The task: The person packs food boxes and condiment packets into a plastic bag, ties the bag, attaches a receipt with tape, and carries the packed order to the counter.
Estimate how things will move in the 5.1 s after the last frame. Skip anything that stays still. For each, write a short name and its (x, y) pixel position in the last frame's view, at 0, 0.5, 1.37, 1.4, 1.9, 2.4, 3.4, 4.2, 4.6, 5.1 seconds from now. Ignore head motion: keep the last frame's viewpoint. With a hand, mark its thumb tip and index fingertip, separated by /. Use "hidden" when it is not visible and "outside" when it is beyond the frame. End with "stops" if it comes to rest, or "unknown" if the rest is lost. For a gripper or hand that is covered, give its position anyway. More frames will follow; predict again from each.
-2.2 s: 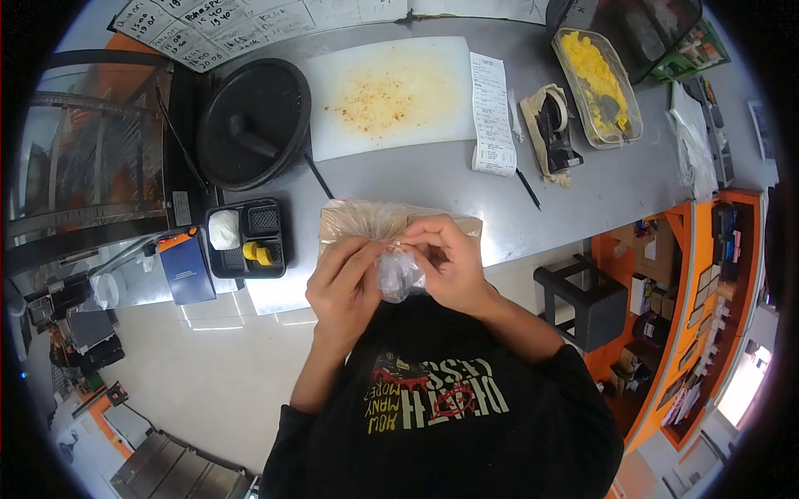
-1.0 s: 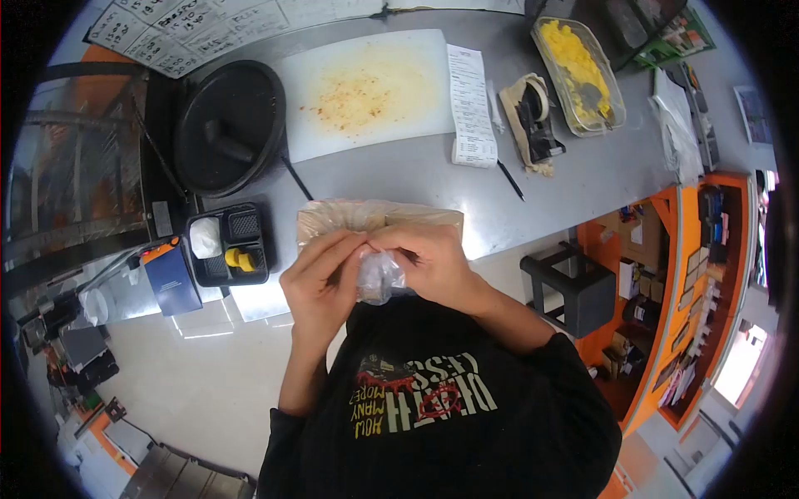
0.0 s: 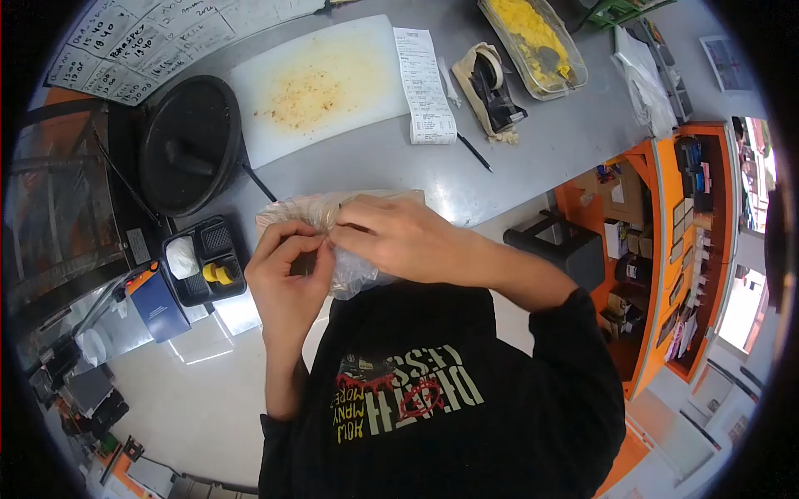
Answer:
clear plastic bag of brown food boxes: (335, 227) (326, 231) (335, 232) (335, 232) (345, 237) (354, 238) (342, 235) (335, 237) stops
white printed receipt: (424, 87) (424, 87) (424, 87) (424, 87) (423, 87) (464, 134) (384, 221) (397, 230) stops
piece of clear tape: hidden hidden hidden hidden hidden hidden hidden (519, 133) (526, 134) (413, 235)
left hand: (322, 246)/(318, 240) (326, 252)/(318, 247) (300, 246)/(301, 234) (298, 245)/(300, 233) (331, 253)/(320, 229) (321, 244)/(295, 206) (401, 259)/(399, 226) (407, 260)/(402, 224) (405, 260)/(398, 224) (406, 259)/(392, 224)
right hand: (359, 248)/(349, 237) (361, 253)/(359, 235) (380, 278)/(378, 262) (380, 281)/(378, 266) (445, 120)/(464, 107) (476, 108)/(471, 85) (515, 109)/(518, 103) (519, 131)/(513, 131) (520, 132)/(519, 130) (424, 234)/(424, 227)

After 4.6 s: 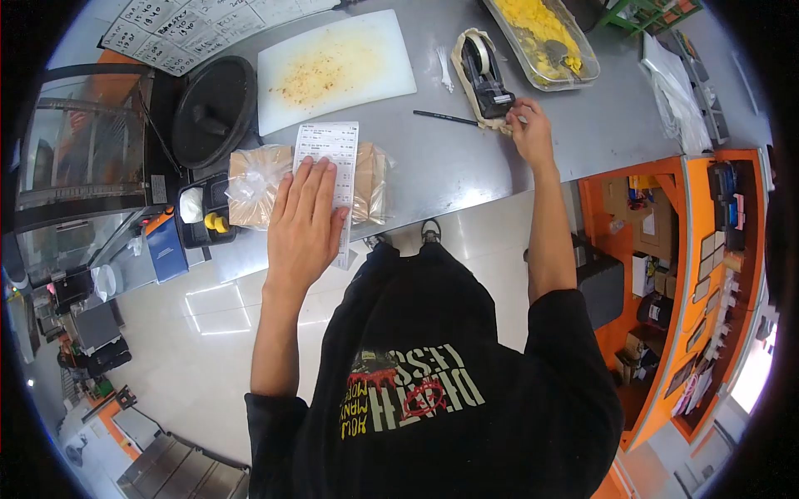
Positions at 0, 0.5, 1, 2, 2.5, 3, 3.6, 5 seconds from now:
white printed receipt: (327, 168) (322, 169) (325, 163) (319, 189) stops
piece of clear tape: (519, 120) (346, 181) (356, 177) hidden hidden hidden hidden hidden
piece of clear tape: hidden hidden hidden hidden (504, 102) (505, 103) hidden (284, 147)
left hand: (341, 209)/(331, 169) (341, 207)/(324, 167) (343, 208)/(331, 183) (309, 238)/(295, 234) (307, 228)/(304, 228) (231, 238)/(223, 231) (214, 161)/(212, 146) (275, 152)/(272, 150)
right hand: (512, 117)/(513, 116) (355, 181)/(358, 176) (368, 176)/(393, 171) (502, 83)/(499, 86) (505, 109)/(502, 115) (503, 107)/(502, 107) (471, 91)/(469, 88) (293, 148)/(303, 139)

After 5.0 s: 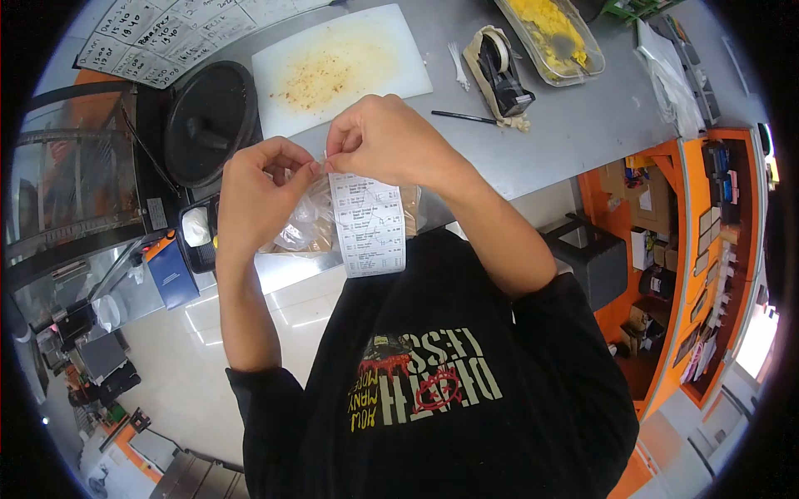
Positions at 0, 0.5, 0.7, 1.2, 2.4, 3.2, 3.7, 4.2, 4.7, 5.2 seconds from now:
clear plastic bag of brown food boxes: (325, 215) (325, 215) (325, 215) (325, 215) (297, 232) (316, 178) (319, 174) (324, 176) (323, 198) (323, 198)
white printed receipt: (368, 217) (370, 217) (368, 215) (366, 211) (372, 182) (372, 182) (372, 182) (372, 182) (372, 182) (369, 167)
black pen: (464, 116) (464, 116) (464, 116) (464, 116) (464, 116) (464, 116) (464, 116) (464, 116) (457, 117) (467, 186)
left hand: (310, 172)/(305, 169) (316, 174)/(313, 172) (317, 178)/(311, 168) (318, 174)/(315, 166) (265, 227)/(261, 218) (276, 229)/(275, 223) (269, 224)/(281, 205) (280, 228)/(290, 197) (311, 159)/(311, 147) (340, 148)/(344, 86)
right hand: (333, 167)/(340, 155) (346, 165)/(346, 158) (345, 165)/(346, 158) (348, 166)/(363, 146) (293, 200)/(292, 192) (305, 207)/(298, 181) (309, 196)/(302, 173) (290, 195)/(297, 170) (479, 124)/(476, 102) (432, 179)/(451, 163)

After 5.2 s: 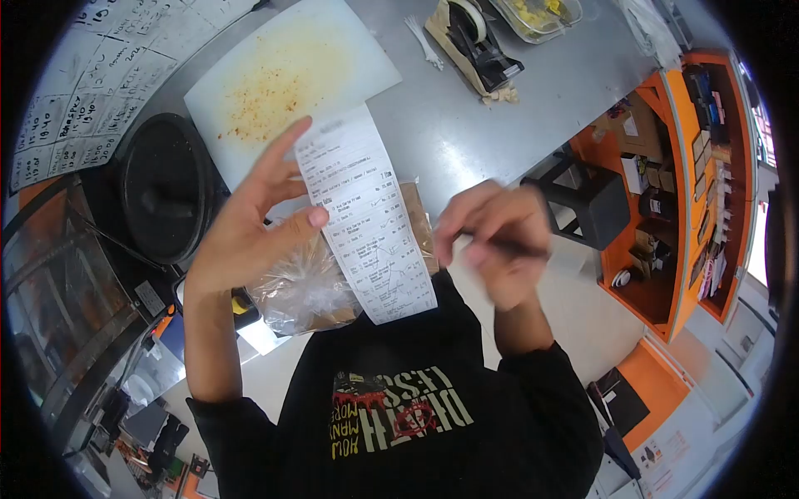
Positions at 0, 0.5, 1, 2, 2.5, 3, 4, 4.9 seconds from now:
clear plastic bag of brown food boxes: (331, 268) (331, 268) (331, 268) (331, 268) (331, 268) (312, 270) (319, 272) (592, 303)
white printed receipt: (365, 215) (351, 213) (351, 207) (353, 214) (345, 196) (354, 205) (372, 100) (372, 100)
black pen: (502, 245) (445, 267) (467, 261) (440, 101) (433, 106) stops
left hand: (329, 220)/(303, 125) (332, 176)/(345, 169) (332, 178)/(345, 166) (323, 174)/(332, 153) (289, 199)/(303, 150) (292, 195)/(306, 152) (266, 282)/(260, 228) (683, 313)/(685, 298)
right hand: (464, 253)/(481, 224) (388, 257)/(394, 247) (398, 235)/(407, 228) (447, 125)/(457, 117) (317, 338)/(310, 295) (318, 324)/(288, 317) (307, 301)/(303, 299) (691, 328)/(712, 320)

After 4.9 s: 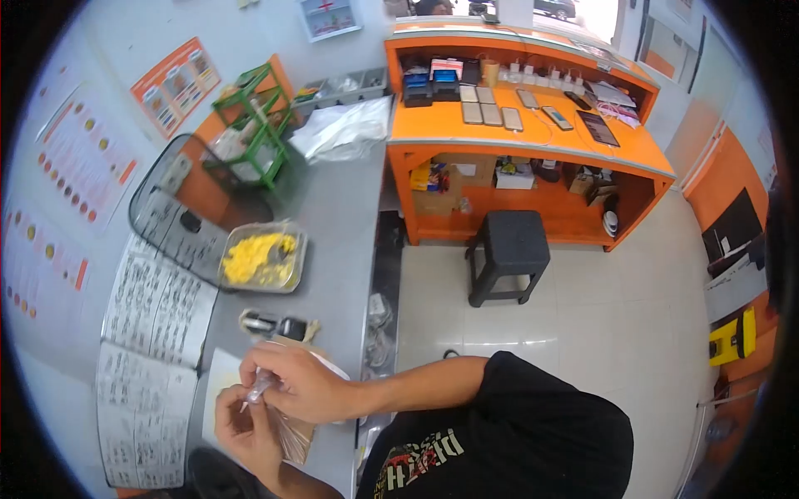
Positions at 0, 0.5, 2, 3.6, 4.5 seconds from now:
clear plastic bag of brown food boxes: (290, 418) (446, 176) (469, 27) hidden (457, 21)
left hand: (254, 395)/(248, 391) (394, 147)/(382, 137) (428, 71)/(423, 68) (428, 78)/(427, 76) (419, 63)/(420, 63)
right hand: (265, 392)/(254, 380) (419, 113)/(412, 105) outside outside outside

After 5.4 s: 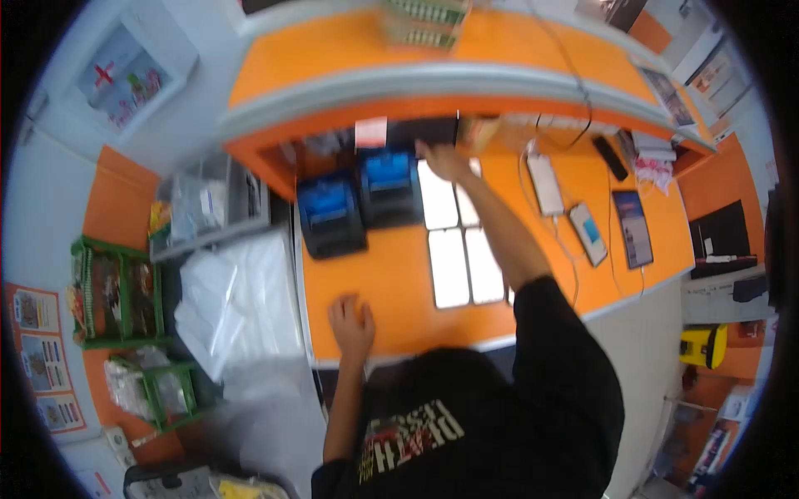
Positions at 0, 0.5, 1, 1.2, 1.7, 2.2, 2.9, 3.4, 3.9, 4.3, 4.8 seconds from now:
clear plastic bag of brown food boxes: (424, 22) (424, 22) outside outside outside outside outside outside outside outside hidden
black charger with cable: (584, 106) (584, 106) (584, 106) (584, 106) (528, 118) (505, 100) (669, 207) (545, 24) (515, 30) (515, 30) hidden
left hand: (364, 306)/(356, 296) (338, 244)/(329, 236) outside (419, 9)/outside (391, 6)/(356, 8) (391, 5)/outside (397, 10)/(345, 7) (394, 8)/(373, 10) (380, 8)/(360, 12) (354, 76)/(321, 58) outside
right hand: (417, 142)/(419, 154) (490, 56)/(520, 17) (417, 47)/outside (480, 88)/(485, 74) (569, 130)/(574, 131) (564, 95)/(570, 96) (659, 196)/(676, 198) (563, 42)/(568, 31) (580, 103)/(595, 95) (417, 393)/(417, 390) outside

